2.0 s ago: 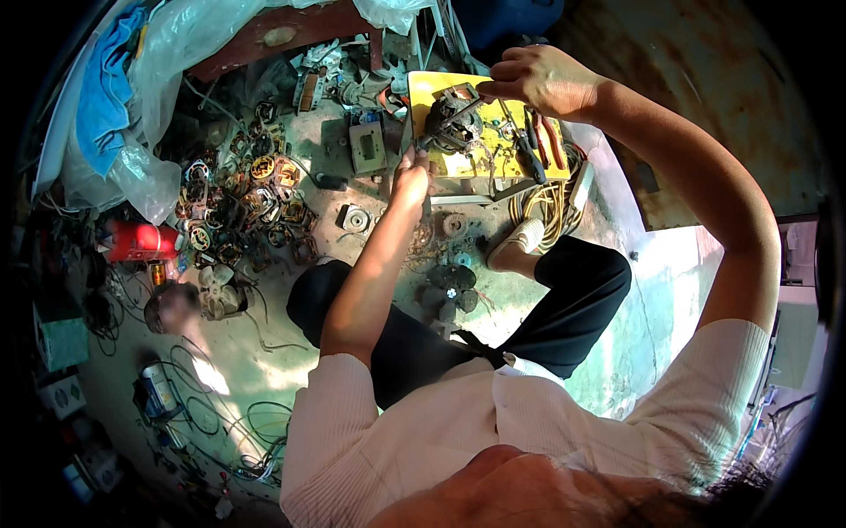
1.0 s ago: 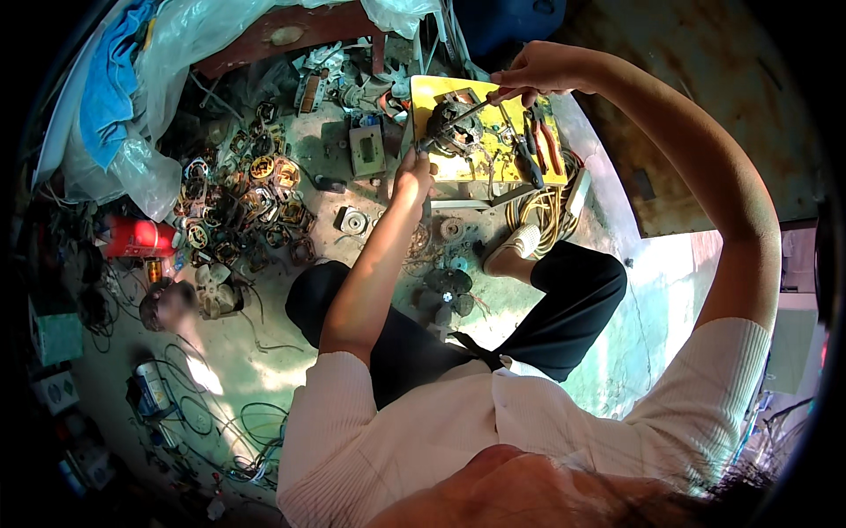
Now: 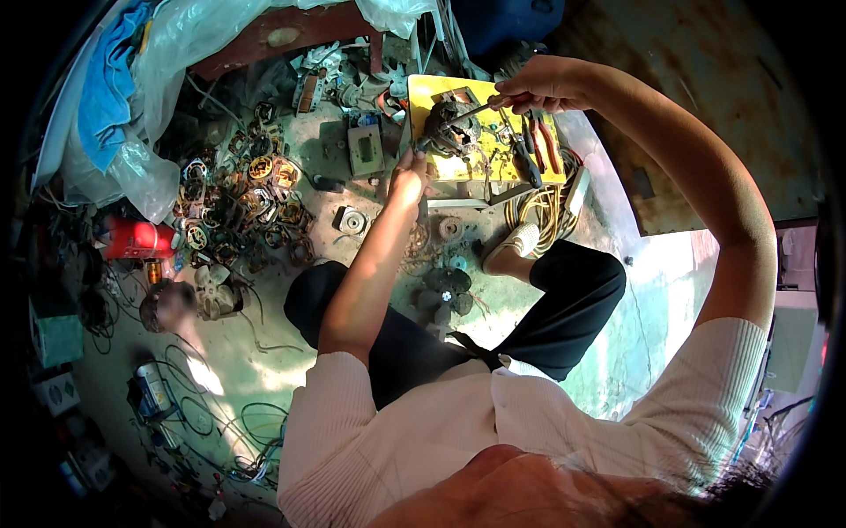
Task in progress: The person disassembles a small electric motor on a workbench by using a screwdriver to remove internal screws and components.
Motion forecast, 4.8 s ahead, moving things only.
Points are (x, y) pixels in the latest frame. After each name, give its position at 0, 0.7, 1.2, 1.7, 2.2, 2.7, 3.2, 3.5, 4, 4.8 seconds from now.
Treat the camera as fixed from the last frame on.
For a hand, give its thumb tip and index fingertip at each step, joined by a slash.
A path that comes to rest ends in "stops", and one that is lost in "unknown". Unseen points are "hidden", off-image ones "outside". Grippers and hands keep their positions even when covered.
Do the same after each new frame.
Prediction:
red-handled screwdriver: (486, 106) (483, 103) (483, 102) (480, 105) (480, 98) (477, 97) (479, 88) (483, 96) stops
right hand: (496, 89)/(501, 108) (492, 94)/(496, 93) (486, 97)/(507, 96) (491, 102)/(499, 86) (490, 89)/(506, 82) (493, 78)/(499, 74) (486, 65)/(509, 55) (509, 77)/(520, 54) (529, 77)/(528, 55) (518, 86)/(528, 63)

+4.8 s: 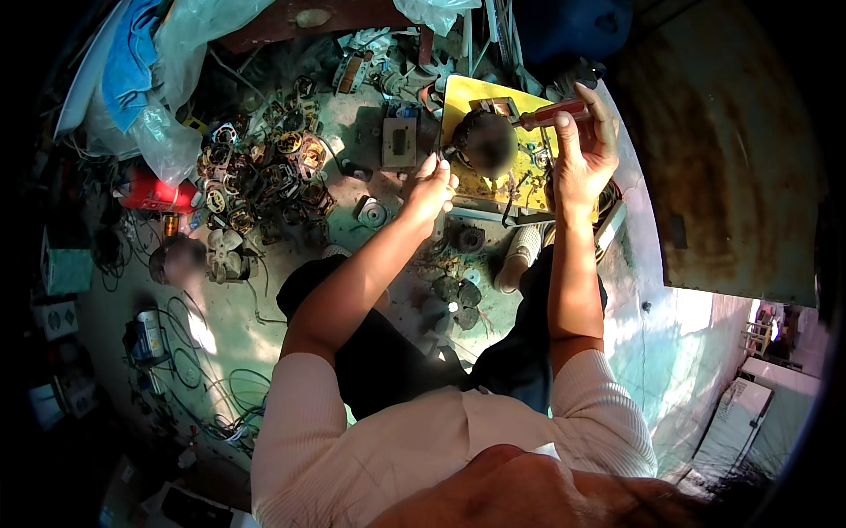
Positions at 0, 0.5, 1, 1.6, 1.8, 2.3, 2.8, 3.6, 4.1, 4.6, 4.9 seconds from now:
right hand: (562, 111)/(578, 86) (559, 110)/(578, 83) (563, 111)/(576, 82) (567, 109)/(580, 84) (573, 109)/(582, 78) (571, 102)/(576, 80) (567, 109)/(580, 82) (571, 108)/(579, 86) stops

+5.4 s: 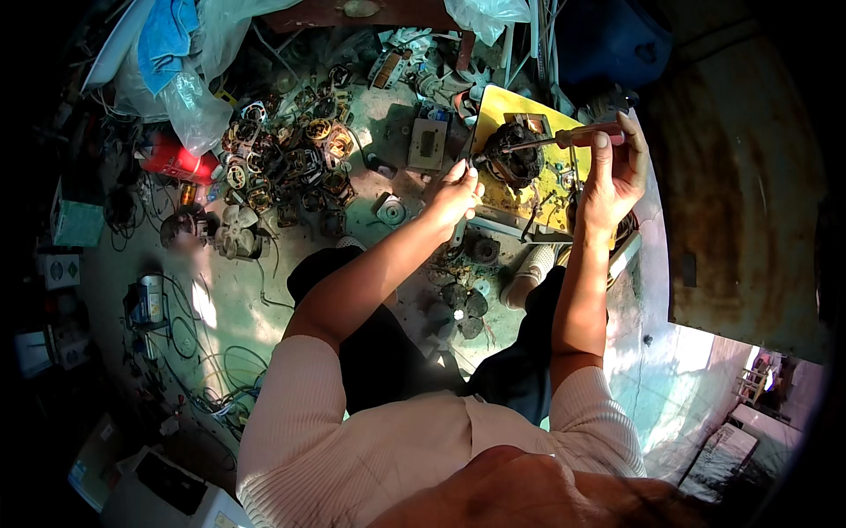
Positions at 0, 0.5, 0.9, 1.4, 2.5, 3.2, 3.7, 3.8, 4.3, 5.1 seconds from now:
red-handled screwdriver: (558, 140) (564, 138) (562, 136) (598, 151) (523, 162) stops
right hand: (604, 135)/(616, 110) (615, 135)/(629, 110) (600, 132)/(625, 105) (638, 141)/(659, 119) (509, 160)/(513, 146) stops

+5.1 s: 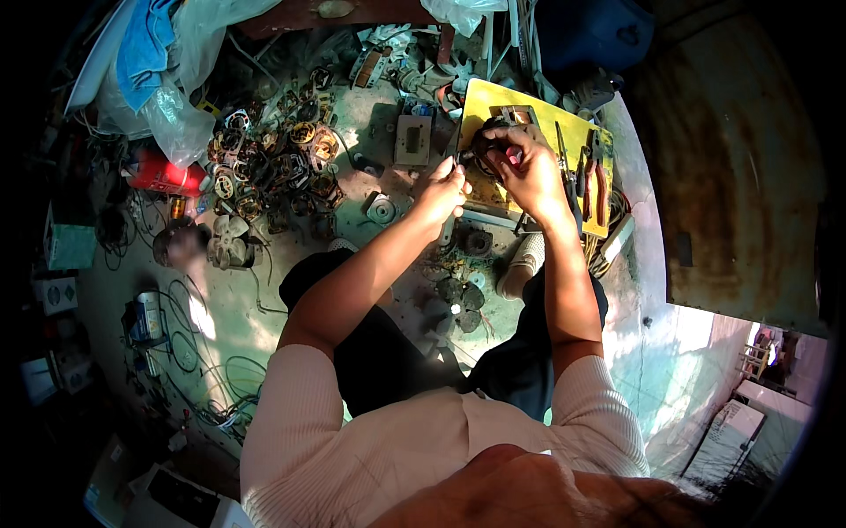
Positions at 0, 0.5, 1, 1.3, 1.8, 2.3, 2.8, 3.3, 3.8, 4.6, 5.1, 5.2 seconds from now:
red-handled screwdriver: (513, 154) (515, 153) (515, 153) (513, 153) (541, 151) (564, 162) (583, 172) stops
metal ratchet socket wrench: (459, 160) (459, 160) (457, 161) (457, 161) (460, 160) (456, 162) (440, 157) (416, 139) (425, 127) (447, 161) stops
left hand: (462, 167)/(461, 160) (461, 167)/(463, 160) (459, 168)/(465, 163) (460, 168)/(462, 160) (461, 168)/(462, 159) (460, 165)/(467, 164) (442, 161)/(450, 160) (421, 150)/(422, 128) (421, 153)/(427, 123) (453, 175)/(446, 153) stops
right hand: (495, 155)/(496, 139) (490, 153)/(500, 139) (500, 150)/(502, 136) (497, 150)/(497, 135) (525, 143)/(523, 127) (535, 165)/(551, 139) (502, 179)/(525, 125) (496, 175)/(529, 132) (500, 157)/(527, 147) (501, 140)/(506, 165) stops

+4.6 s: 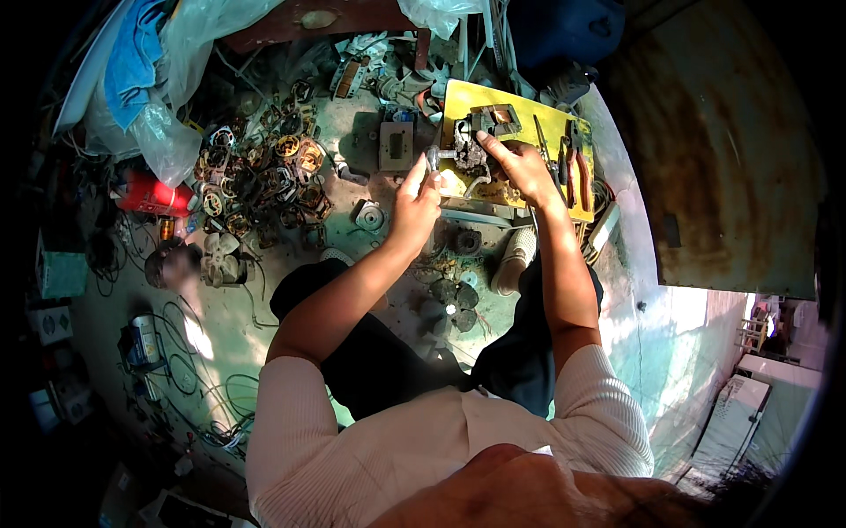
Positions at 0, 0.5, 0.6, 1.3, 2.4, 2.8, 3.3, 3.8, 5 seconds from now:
red-handled screwdriver: (562, 161) (562, 161) (562, 161) (562, 161) (566, 168) (571, 191) (549, 197) (546, 200) (540, 203)
small electric motor: (476, 145) (473, 145) (473, 146) (476, 143) (496, 150) stops
metal ratchet socket wrench: (432, 161) (433, 160) (433, 160) (438, 162) (457, 158) (455, 152) stops
left hand: (439, 174)/(431, 154) (440, 175)/(427, 151) (441, 176)/(431, 153) (442, 172)/(443, 159) (456, 175)/(454, 147) (456, 168)/(453, 140) (450, 165)/(445, 136) (456, 162)/(454, 138) (445, 169)/(452, 137)
right hand: (482, 136)/(489, 160) (479, 141)/(490, 156) (480, 141)/(490, 156) (475, 140)/(500, 150) (568, 143)/(549, 152) (603, 194)/(584, 197) (574, 200)/(557, 201) (565, 198)/(544, 202) (553, 206)/(542, 213)

